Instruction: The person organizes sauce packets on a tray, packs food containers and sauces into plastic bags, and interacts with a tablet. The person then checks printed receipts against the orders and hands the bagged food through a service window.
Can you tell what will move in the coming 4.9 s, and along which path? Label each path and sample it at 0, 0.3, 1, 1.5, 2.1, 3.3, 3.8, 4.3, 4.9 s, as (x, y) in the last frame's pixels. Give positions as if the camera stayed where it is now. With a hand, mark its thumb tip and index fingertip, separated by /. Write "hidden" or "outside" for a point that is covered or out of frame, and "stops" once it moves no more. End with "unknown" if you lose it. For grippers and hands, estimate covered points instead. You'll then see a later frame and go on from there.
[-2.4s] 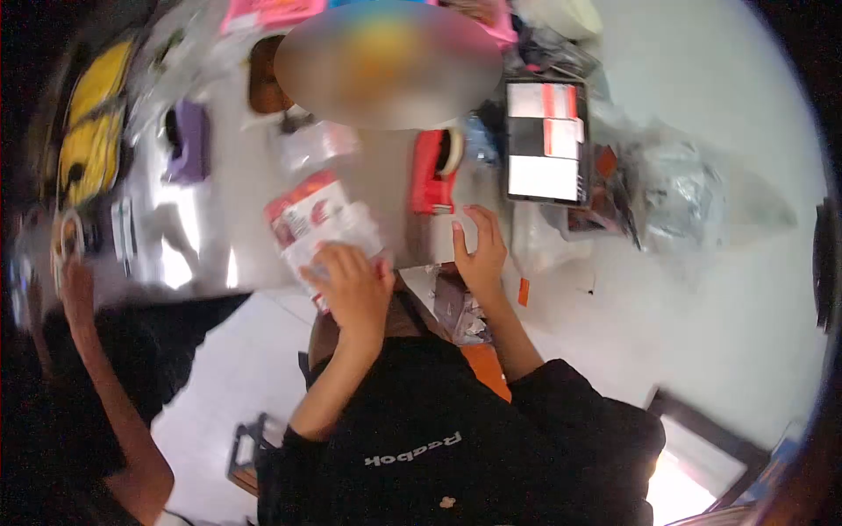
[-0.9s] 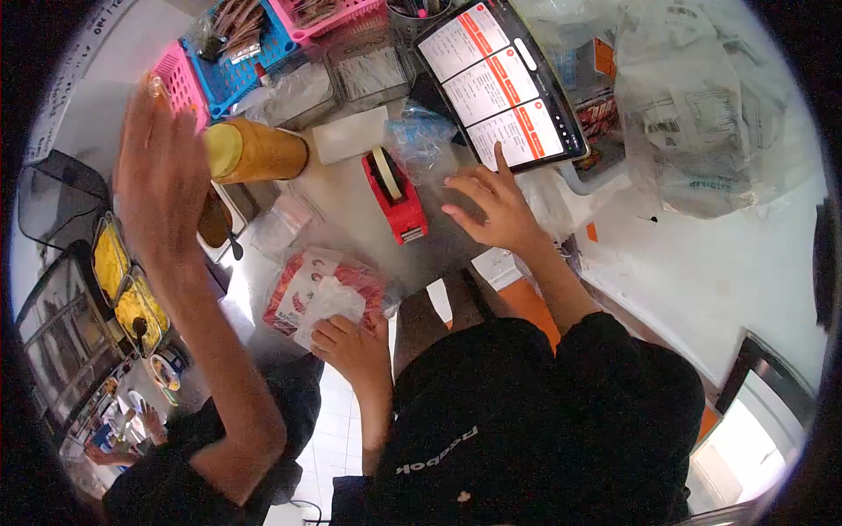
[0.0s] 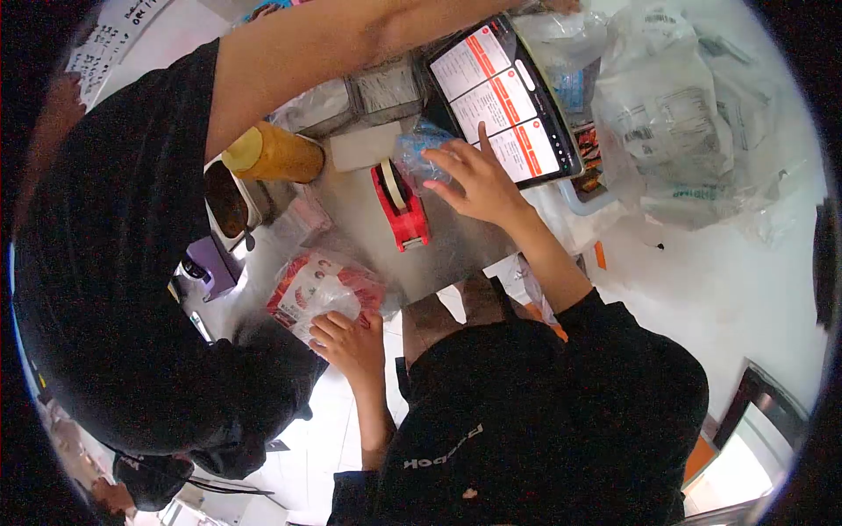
bagged red and green food box: (326, 297) (326, 294) (325, 291) (326, 290) (325, 294) (321, 317) (375, 420) (404, 496) (478, 517)
left hand: (363, 312)/(335, 320) (363, 310)/(332, 319) (363, 309)/(331, 317) (363, 309)/(333, 318) (364, 311)/(337, 320) (301, 353)/(311, 354) (377, 505)/(384, 496) outside outside
right hand: (430, 186)/(427, 154) (425, 183)/(420, 152) (445, 173)/(445, 134) (424, 189)/(420, 152) (427, 184)/(425, 146) (387, 317)/(366, 302) (332, 390)/(341, 348) (376, 504)/(360, 492) (469, 523)/outside

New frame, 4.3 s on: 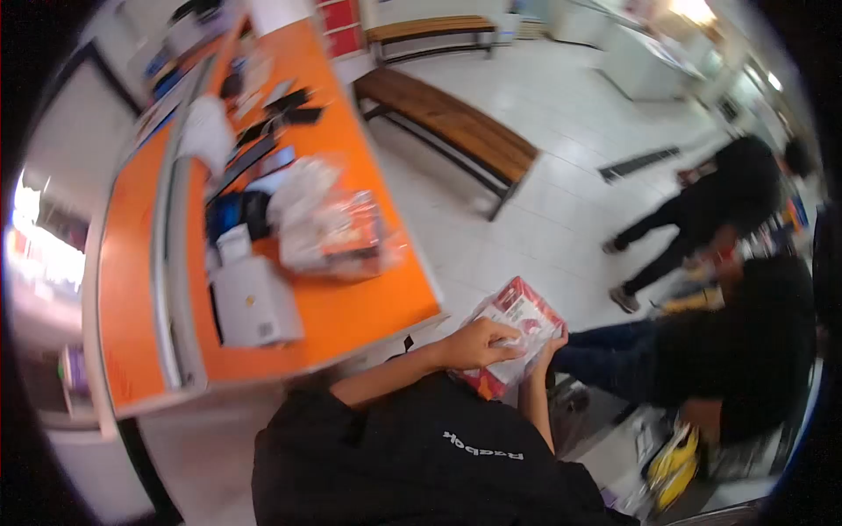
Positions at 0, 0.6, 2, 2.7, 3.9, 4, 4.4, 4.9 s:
bagged red and green food box: (513, 337) (416, 317) (337, 318) stops
long printed receipt: hidden (194, 151) (197, 147) (254, 254) (344, 312) (341, 322) (373, 334) (348, 365)
left hand: (518, 353)/(513, 351) (414, 333)/(419, 333) (326, 311)/(317, 310) (258, 264)/(241, 261) (347, 326)/(337, 322) (336, 335)/(327, 333) (364, 332)/(357, 334) (361, 313)/(364, 319)
right hand: (551, 323)/(564, 323) (424, 255)/(436, 219) (197, 138)/(205, 95) (270, 217)/(240, 156) (408, 299)/(369, 263) (405, 304)/(366, 267) (419, 309)/(377, 275) (429, 300)/(378, 267)

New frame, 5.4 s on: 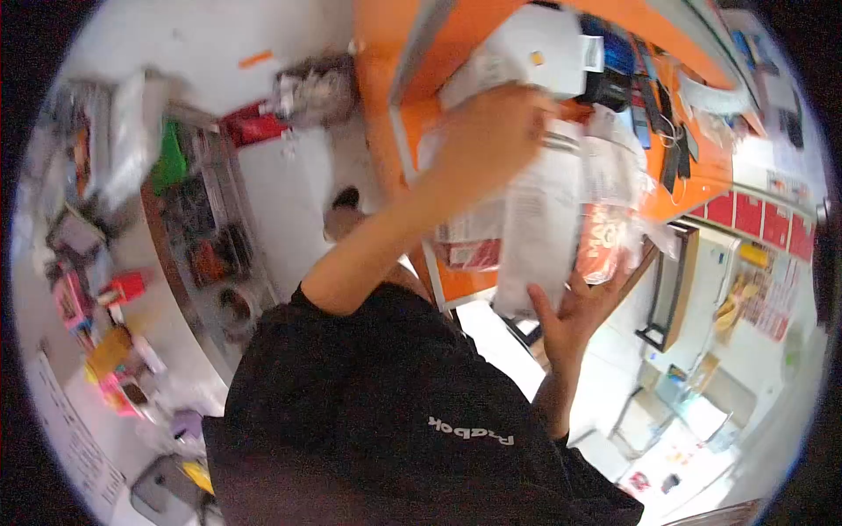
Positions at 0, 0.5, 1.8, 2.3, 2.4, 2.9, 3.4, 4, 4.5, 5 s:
bagged red and green food box: (470, 230) (470, 230) (466, 209) (461, 228) (457, 227) (438, 223) (456, 229) hidden hidden hidden
long printed receipt: (541, 217) (495, 232) (499, 222) (492, 237) (488, 232) (471, 208) (499, 217) hidden hidden hidden
bagged orange and navy food box: (608, 210) (608, 210) (608, 210) (608, 210) (608, 210) (608, 210) (608, 210) (608, 210) (597, 215) (726, 280)
left hand: (553, 122)/(545, 112) (470, 129)/(464, 134) (501, 282)/(539, 217) (497, 296)/(539, 225) unknown
right hand: (539, 292)/(617, 253) (540, 299)/(566, 287) (539, 297)/(567, 293) (520, 330)/(510, 325) (506, 324)/(498, 319) (484, 263)/(491, 262) (481, 380)/(477, 353) outside (658, 224)/(644, 229) unknown

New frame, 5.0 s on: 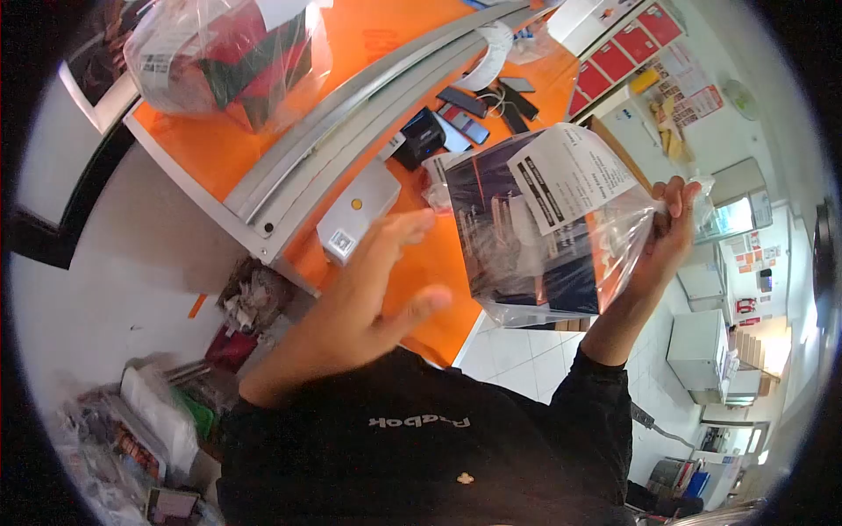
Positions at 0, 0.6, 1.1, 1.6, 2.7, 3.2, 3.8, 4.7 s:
bagged orange and navy food box: (550, 224) (593, 213) (501, 17) outside outside (337, 16) (337, 16) hidden
right hand: (699, 186)/(674, 211) (794, 160)/(771, 182) unknown

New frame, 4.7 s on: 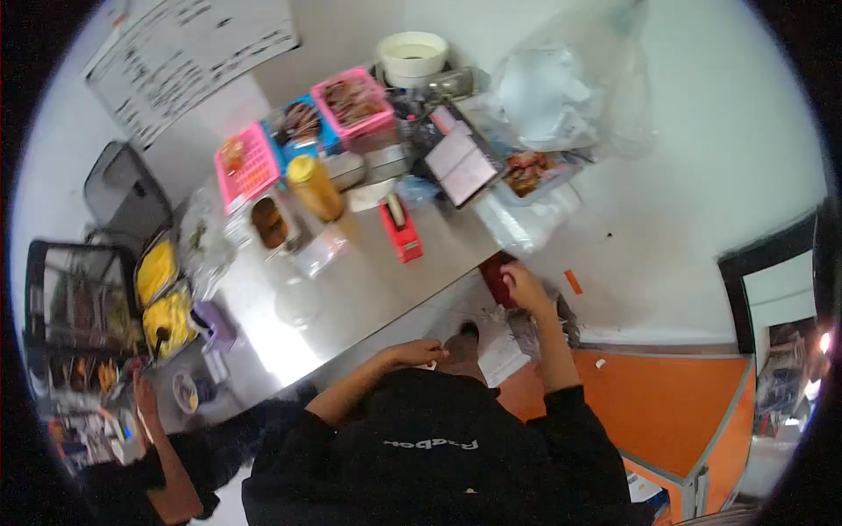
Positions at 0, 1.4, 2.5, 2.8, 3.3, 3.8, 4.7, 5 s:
empty clear plastic bag: hidden (547, 218) (507, 189) (423, 288) (346, 308) (309, 358) (316, 339) (306, 331)
left hand: (448, 354)/(442, 357) (542, 253)/(552, 221) (445, 228)/(423, 203) (381, 260)/(372, 241) (305, 361)/(311, 357) (298, 393)/(296, 397) (311, 345)/(289, 334) (296, 346)/(288, 334)
right hand: (506, 276)/(504, 270) (561, 209)/(551, 200) (555, 213)/(538, 226) (437, 225)/(422, 249) (373, 221)/(371, 212) (314, 316)/(322, 317) (311, 312)/(299, 303) (284, 300)/(264, 286)

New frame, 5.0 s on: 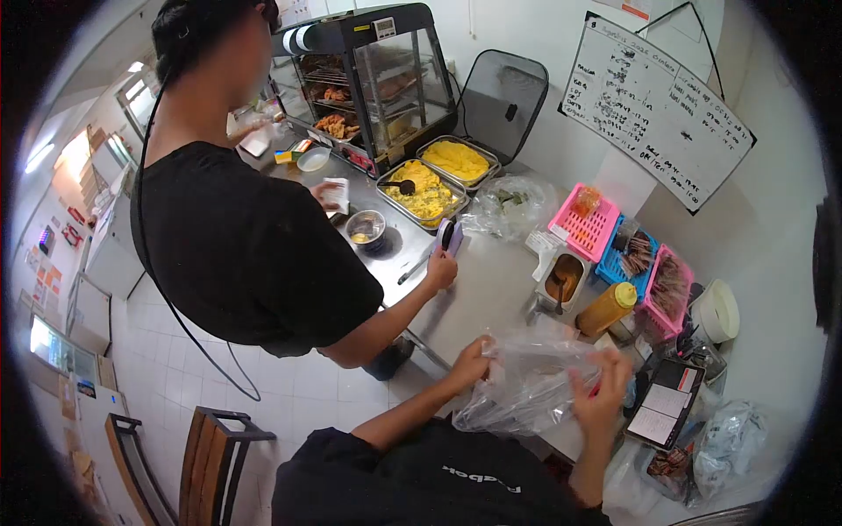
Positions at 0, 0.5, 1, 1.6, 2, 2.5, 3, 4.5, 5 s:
empty clear plastic bag: (533, 381) (496, 410) (548, 428) (548, 437) (534, 443) (534, 442) (532, 446) (534, 444) (526, 445)
left hand: (492, 361)/(500, 350) (468, 383)/(468, 366) (526, 405)/(529, 391) (531, 407)/(534, 396) (510, 416)/(518, 396) (512, 417)/(521, 399) (511, 421)/(517, 398) (516, 419)/(520, 401) (508, 419)/(510, 401)
right hand: (580, 371)/(592, 354) (552, 438)/(535, 426) (580, 414)/(609, 397) (635, 417)/(646, 410) (639, 416)/(650, 418) (638, 408)/(651, 410) (646, 387)/(662, 389) (641, 400)/(655, 402) (646, 414)/(665, 419)

